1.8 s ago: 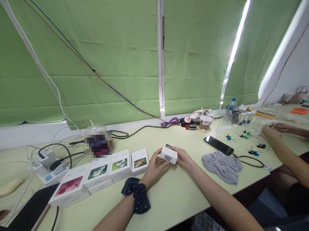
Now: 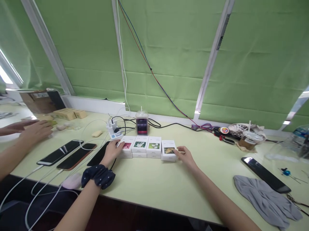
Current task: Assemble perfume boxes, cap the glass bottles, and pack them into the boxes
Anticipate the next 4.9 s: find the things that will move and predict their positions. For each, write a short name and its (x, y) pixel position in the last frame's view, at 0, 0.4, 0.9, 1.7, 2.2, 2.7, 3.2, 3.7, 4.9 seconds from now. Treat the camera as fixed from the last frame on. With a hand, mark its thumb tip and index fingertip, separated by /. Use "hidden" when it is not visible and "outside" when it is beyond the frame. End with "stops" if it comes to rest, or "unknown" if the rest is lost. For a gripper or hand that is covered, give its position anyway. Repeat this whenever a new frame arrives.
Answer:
white perfume box with yellow picture: (168, 150) (168, 148) (179, 147) (201, 134) (200, 129) (203, 136) (204, 145) (195, 140) (189, 130)
white perfume box with yellow picture: (168, 159) (167, 158) (179, 157) (202, 139) (200, 134) (203, 143) (203, 154) (194, 147) (187, 136)
white perfume box with pink picture: (127, 145) (125, 146) (138, 145) (159, 131) (169, 124) (169, 131) (174, 139) (182, 137) (178, 129)
white perfume box with pink picture: (127, 155) (126, 156) (139, 156) (161, 139) (171, 132) (171, 139) (178, 149) (185, 146) (181, 135)
white perfume boxes with dark green picture: (140, 147) (140, 147) (153, 147) (179, 132) (179, 127) (179, 124) stops
white perfume boxes with light green picture: (154, 148) (154, 148) (167, 148) (191, 134) (190, 128) (191, 123) stops
left hand: (124, 142)/(122, 141) (128, 144)/(124, 148) (142, 145)/(138, 150) unknown
right hand: (173, 151)/(177, 149) (166, 153)/(168, 144) (179, 148)/(179, 144) (202, 134)/(201, 133) (200, 130)/(200, 129) (204, 137)/(203, 136) (205, 147)/(204, 144) (195, 141)/(195, 139) (189, 130)/(189, 130)

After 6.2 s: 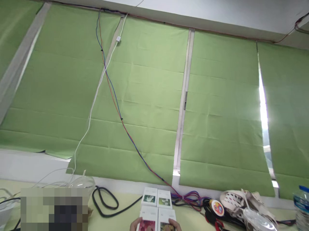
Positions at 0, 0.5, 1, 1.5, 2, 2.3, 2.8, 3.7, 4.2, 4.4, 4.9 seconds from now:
white perfume box with yellow picture: hidden (171, 224) (173, 226) (176, 229) stops
white perfume box with pink picture: hidden (151, 222) (153, 228) outside outside outside outside outside outside outside outside
white perfume box with pink picture: hidden outside outside (154, 230) stops

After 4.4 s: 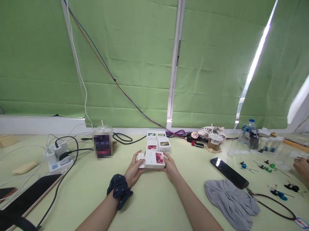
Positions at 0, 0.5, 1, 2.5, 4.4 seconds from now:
white perfume box with pink picture: (154, 159) (155, 157) (150, 159) (149, 156) (133, 148)
left hand: (145, 160)/(141, 150) (144, 156)/(144, 154) (147, 158)/(140, 158) (146, 155)/(142, 150) (138, 160)/(136, 152)
right hand: (162, 156)/(162, 152) (162, 155)/(164, 151) (156, 159)/(159, 156) (155, 161)/(157, 156) (188, 148)/(187, 148)

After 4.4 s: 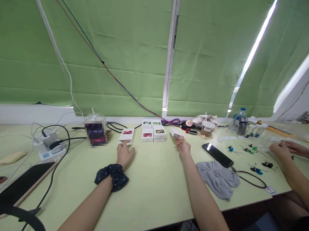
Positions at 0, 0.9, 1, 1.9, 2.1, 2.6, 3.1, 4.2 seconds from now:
white perfume box with yellow picture: (160, 132) (160, 132) (160, 132) (160, 132) (160, 132) (159, 132) (161, 131) (152, 155)
round pink glass perfume bottle: (179, 138) (141, 150) (139, 149) (142, 152) (143, 151) (150, 148) stops
small gold bottle cap: hidden hidden hidden (152, 149) (155, 148) (159, 150) stops
left hand: (133, 148)/(130, 141) (144, 148)/(145, 142) (145, 149)/(143, 142) (146, 151)/(141, 145) (146, 151)/(144, 145) (146, 153)/(148, 142) (145, 147)/(143, 140) (151, 157)/(150, 149)
right hand: (181, 136)/(180, 136) (148, 146)/(148, 147) (146, 148)/(148, 150) (151, 148)/(155, 148) (152, 150)/(157, 147) (161, 132)/(164, 135) (165, 135)/(166, 136) (158, 152)/(161, 149)

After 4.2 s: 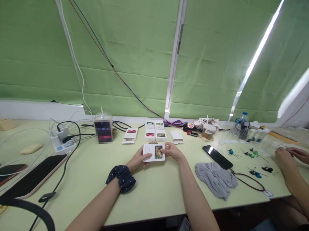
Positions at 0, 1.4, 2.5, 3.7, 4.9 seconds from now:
white perfume box with yellow picture: (154, 152) (134, 144) (136, 146) (136, 145) (127, 128)
white cardboard insert: hidden (142, 158) (145, 158) (147, 155) (143, 138)
round yellowish glass perfume bottle: hidden hidden (150, 157) (152, 156) (149, 149)
left hand: (154, 154)/(153, 147) (127, 137)/(129, 135) (127, 140)/(128, 139) (125, 140)/(125, 138) (145, 144)/(147, 142)
right hand: (160, 150)/(162, 147) (143, 150)/(145, 149) (147, 151)/(148, 147) (150, 150)/(149, 145) (150, 145)/(152, 140)

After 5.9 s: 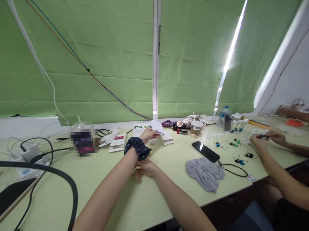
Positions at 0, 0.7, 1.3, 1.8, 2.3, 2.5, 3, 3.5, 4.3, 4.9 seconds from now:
white perfume box with pink picture: (138, 140) (138, 140) (138, 140) (138, 140) (138, 140) (138, 140) (138, 140) (138, 140) (138, 140) (131, 146)
white cardboard insert: (157, 127) (161, 132) stops
round yellowish glass perfume bottle: (131, 159) (128, 163) (125, 164) (122, 159) (126, 157) (127, 158) (137, 154) (143, 149) stops
left hand: (154, 124)/(155, 123) (129, 174)/(133, 154) (130, 171)/(131, 159) (131, 164)/(124, 156) (133, 162)/(127, 153) (132, 164)/(129, 154) (141, 161)/(139, 147) (146, 155)/(143, 143) (142, 156)/(137, 143) (134, 154)/(131, 147)
right hand: (130, 161)/(132, 163) (131, 158)/(132, 161) (130, 161)/(135, 161) (141, 150)/(146, 152) (150, 157)/(150, 149) (148, 159)/(148, 149) (147, 158)/(146, 149) (150, 153)/(148, 144) (151, 153)/(148, 142) (142, 155)/(147, 143)

